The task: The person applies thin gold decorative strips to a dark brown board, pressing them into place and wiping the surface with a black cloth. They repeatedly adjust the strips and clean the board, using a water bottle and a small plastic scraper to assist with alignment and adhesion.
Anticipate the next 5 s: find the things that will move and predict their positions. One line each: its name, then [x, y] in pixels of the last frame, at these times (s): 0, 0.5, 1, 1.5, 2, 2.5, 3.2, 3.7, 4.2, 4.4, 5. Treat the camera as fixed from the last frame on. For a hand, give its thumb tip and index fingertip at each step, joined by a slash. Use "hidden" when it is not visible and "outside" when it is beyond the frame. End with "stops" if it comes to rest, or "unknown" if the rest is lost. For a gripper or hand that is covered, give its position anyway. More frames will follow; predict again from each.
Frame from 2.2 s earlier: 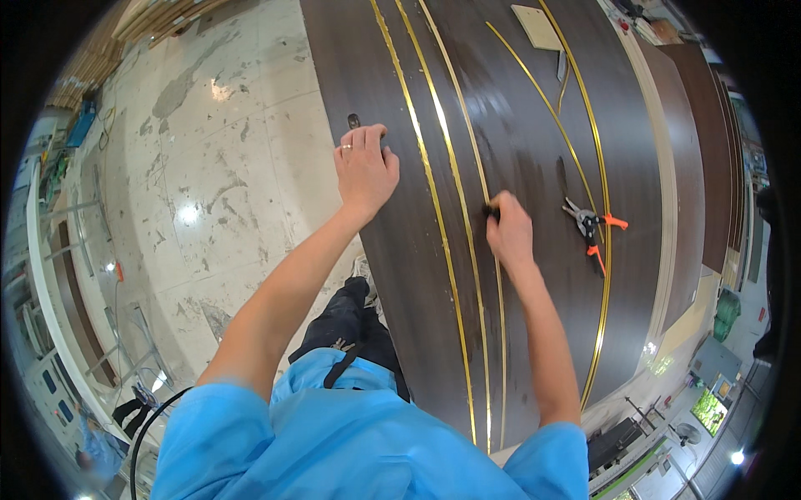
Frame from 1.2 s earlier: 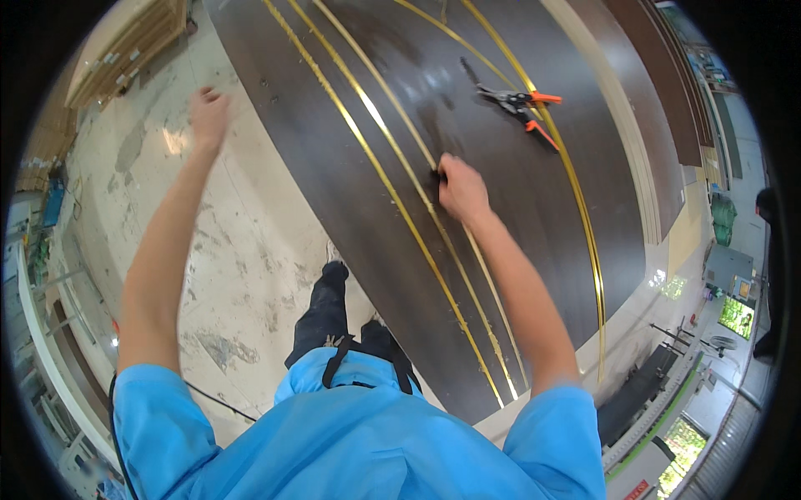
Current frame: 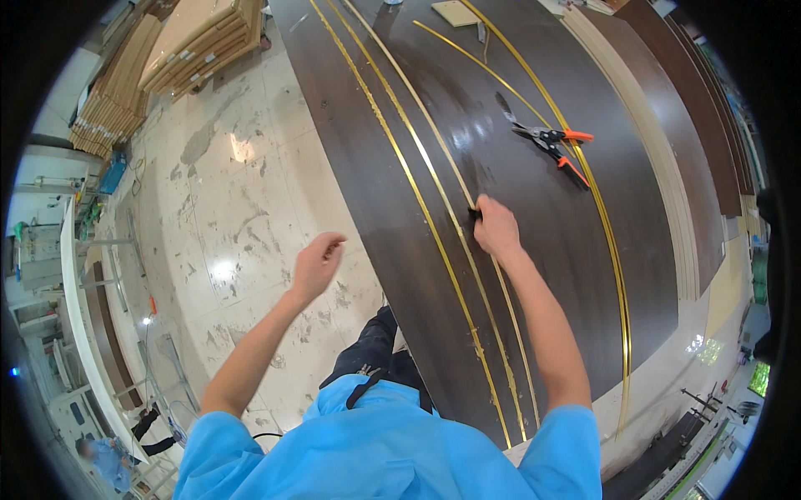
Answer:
black cloth: [474, 214] [435, 130] [505, 302] [531, 389] [496, 266] [516, 332] [533, 407] [514, 331] [529, 390] [541, 418] [538, 413]
left hand: [340, 247]/[341, 239] [414, 231]/[415, 224] [429, 274]/[428, 263] [435, 278]/[435, 269] [439, 284]/[439, 274] [441, 300]/[442, 291] [451, 336]/[452, 329] stops
right hand: [483, 217]/[481, 209] [443, 135]/[441, 129] [512, 309]/[512, 303] [531, 392]/[534, 385] [501, 269]/[502, 260] [522, 336]/[519, 327] [537, 412]/[535, 407] [522, 334]/[517, 326] [535, 393]/[531, 386] [540, 424]/[537, 417] [540, 418]/[536, 411]

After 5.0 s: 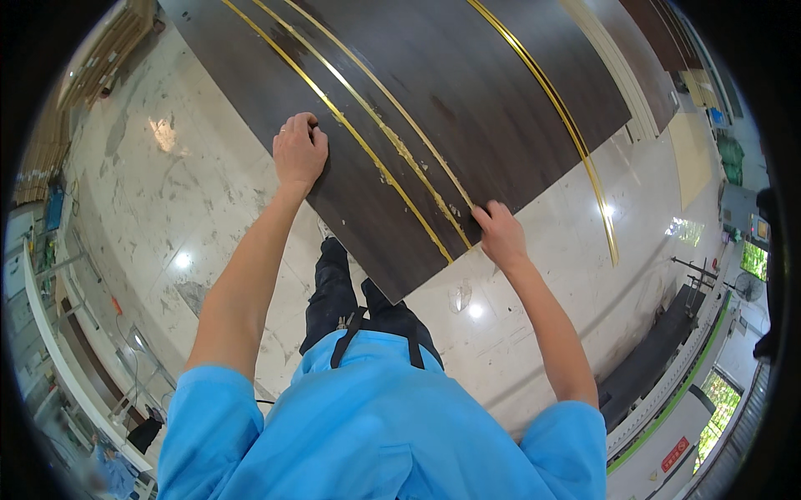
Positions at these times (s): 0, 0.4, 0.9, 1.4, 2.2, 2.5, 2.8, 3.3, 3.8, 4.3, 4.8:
black cloth: [481, 219] [452, 184] [345, 51] [384, 93] [491, 234] [473, 233] [386, 223] [330, 222] [473, 224] [461, 192] [382, 85]
left hand: [316, 130]/[314, 123] [320, 133]/[318, 126] [329, 143]/[327, 133] [322, 133]/[320, 125] [319, 128]/[317, 121] [322, 131]/[319, 122] [354, 230]/[358, 199] [319, 232]/[329, 206] [305, 230]/[314, 198] [230, 193]/[230, 183] [209, 183]/[211, 179]
right hand: [487, 227]/[477, 215] [463, 185]/[454, 176] [354, 48]/[345, 42] [392, 88]/[384, 84] [491, 231]/[482, 223] [472, 223]/[470, 216] [393, 218]/[393, 204] [325, 217]/[329, 212] [464, 220]/[476, 220] [464, 201]/[466, 191] [388, 92]/[386, 84]

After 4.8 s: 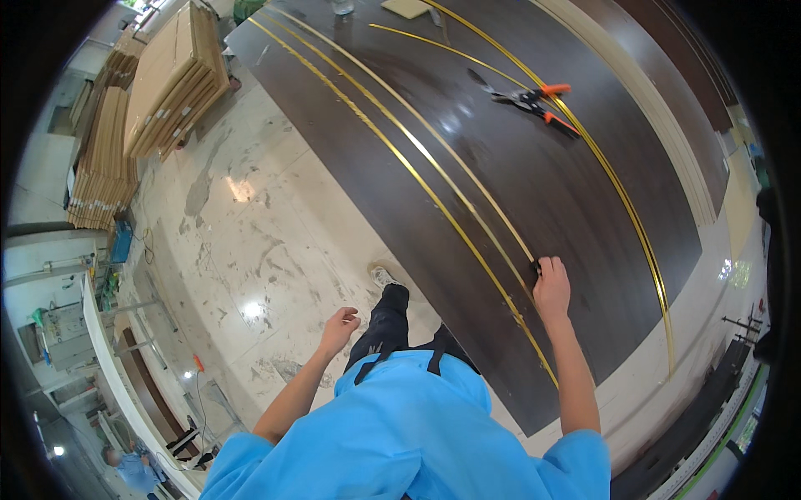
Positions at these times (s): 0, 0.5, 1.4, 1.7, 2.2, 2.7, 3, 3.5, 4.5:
black cloth: [537, 266] [457, 150] [383, 82] [446, 142] [374, 68] [324, 32] [302, 20] [284, 11] [311, 23]
left hand: [358, 320]/[355, 311] [283, 291]/[283, 290] [249, 192]/[251, 193] [262, 191]/[263, 193] [236, 180]/[239, 183] [226, 204]/[228, 209] [218, 173]/[221, 179] [214, 154]/[216, 160] [222, 172]/[225, 178]
right hand: [541, 273]/[541, 267] [465, 155]/[461, 146] [387, 85]/[390, 82] [445, 146]/[451, 138] [377, 71]/[379, 64] [327, 31]/[329, 27] [305, 20]/[307, 17] [286, 11]/[288, 8] [312, 24]/[316, 21]

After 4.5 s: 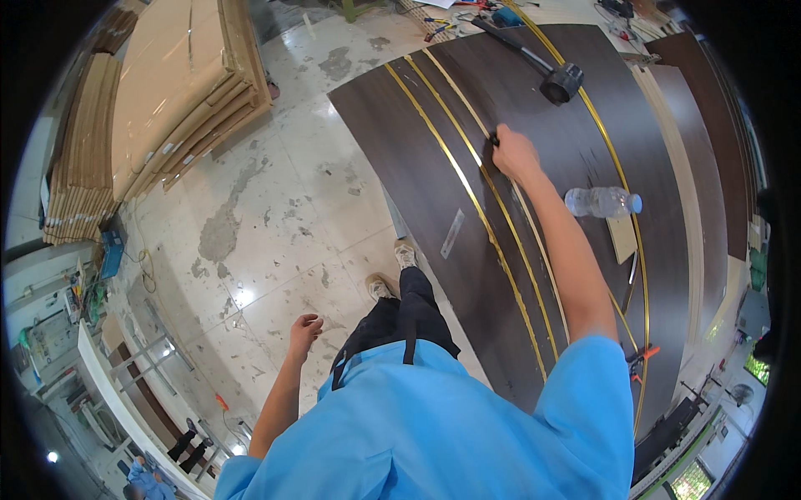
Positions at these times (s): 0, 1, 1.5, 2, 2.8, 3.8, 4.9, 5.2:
black cloth: [494, 140] [453, 292] [379, 307] [427, 301] [500, 201] [525, 225] [433, 97] [483, 159]
left hand: [321, 320]/[317, 316] [423, 317]/[425, 280] [374, 305]/[377, 301] [418, 294]/[426, 289] [422, 259]/[420, 254] [375, 132]/[376, 124] [384, 133]/[384, 127] [385, 133]/[385, 127]
right hand: [499, 147]/[501, 140] [463, 297]/[457, 260] [402, 314]/[412, 285] [426, 305]/[436, 285] [502, 211]/[507, 200] [519, 223]/[532, 219] [432, 107]/[437, 94] [478, 162]/[487, 156]

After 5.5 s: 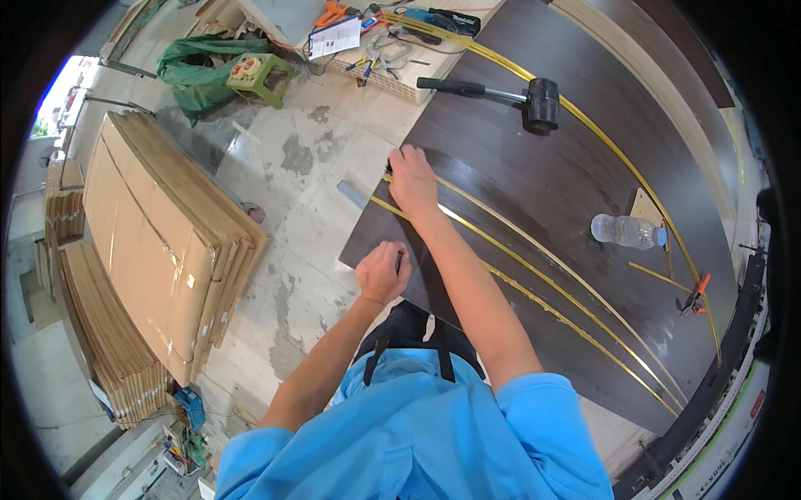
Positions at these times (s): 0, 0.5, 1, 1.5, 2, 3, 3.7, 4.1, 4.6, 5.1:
black cloth: [392, 167] [382, 162] [403, 170] [435, 181] [408, 166] [572, 285] [584, 281] [621, 295] [618, 264] [604, 253]
clear water bottle with blue cap: [627, 231] [627, 231] [627, 231] [627, 231] [627, 231] [627, 231] [627, 231] [631, 229] [610, 246] [599, 228]
left hand: [406, 256]/[403, 251] [410, 256]/[406, 252] [413, 257]/[410, 256] [414, 256]/[410, 253] [412, 254]/[409, 252] [399, 250]/[397, 247] [520, 260]/[514, 224] [627, 247]/[625, 208] [585, 246]/[608, 226] [569, 228]/[597, 209]
right hand: [399, 174]/[397, 162] [389, 176]/[385, 165] [412, 176]/[408, 166] [438, 188]/[433, 174] [415, 171]/[412, 159] [566, 282]/[571, 281] [591, 276]/[586, 272] [631, 295]/[627, 286] [627, 263]/[620, 253] [609, 254]/[604, 244]

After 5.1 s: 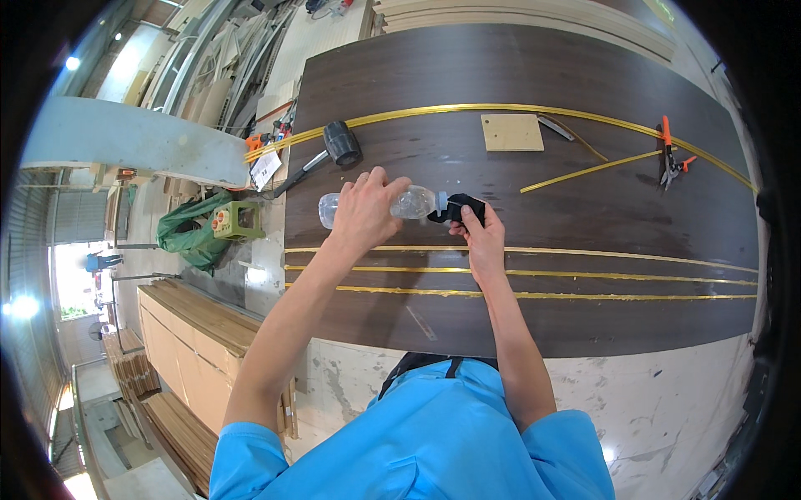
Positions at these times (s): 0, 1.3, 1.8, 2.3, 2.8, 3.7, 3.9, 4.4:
black cloth: [461, 209] [410, 250] [430, 252] [444, 242] [432, 245] [431, 247] [456, 249] [447, 250]
clear water bottle with blue cap: [386, 206] [367, 198] stops
left hand: [394, 220]/[405, 185] [382, 219]/[364, 193] [373, 299]/[368, 289] [373, 304]/[368, 299] stops
right hand: [464, 206]/[457, 201] [418, 256]/[412, 249] [431, 256]/[434, 246] [437, 246]/[447, 243] [423, 242]/[435, 242] [423, 243]/[435, 238] [447, 241]/[460, 239] [436, 241]/[448, 235]

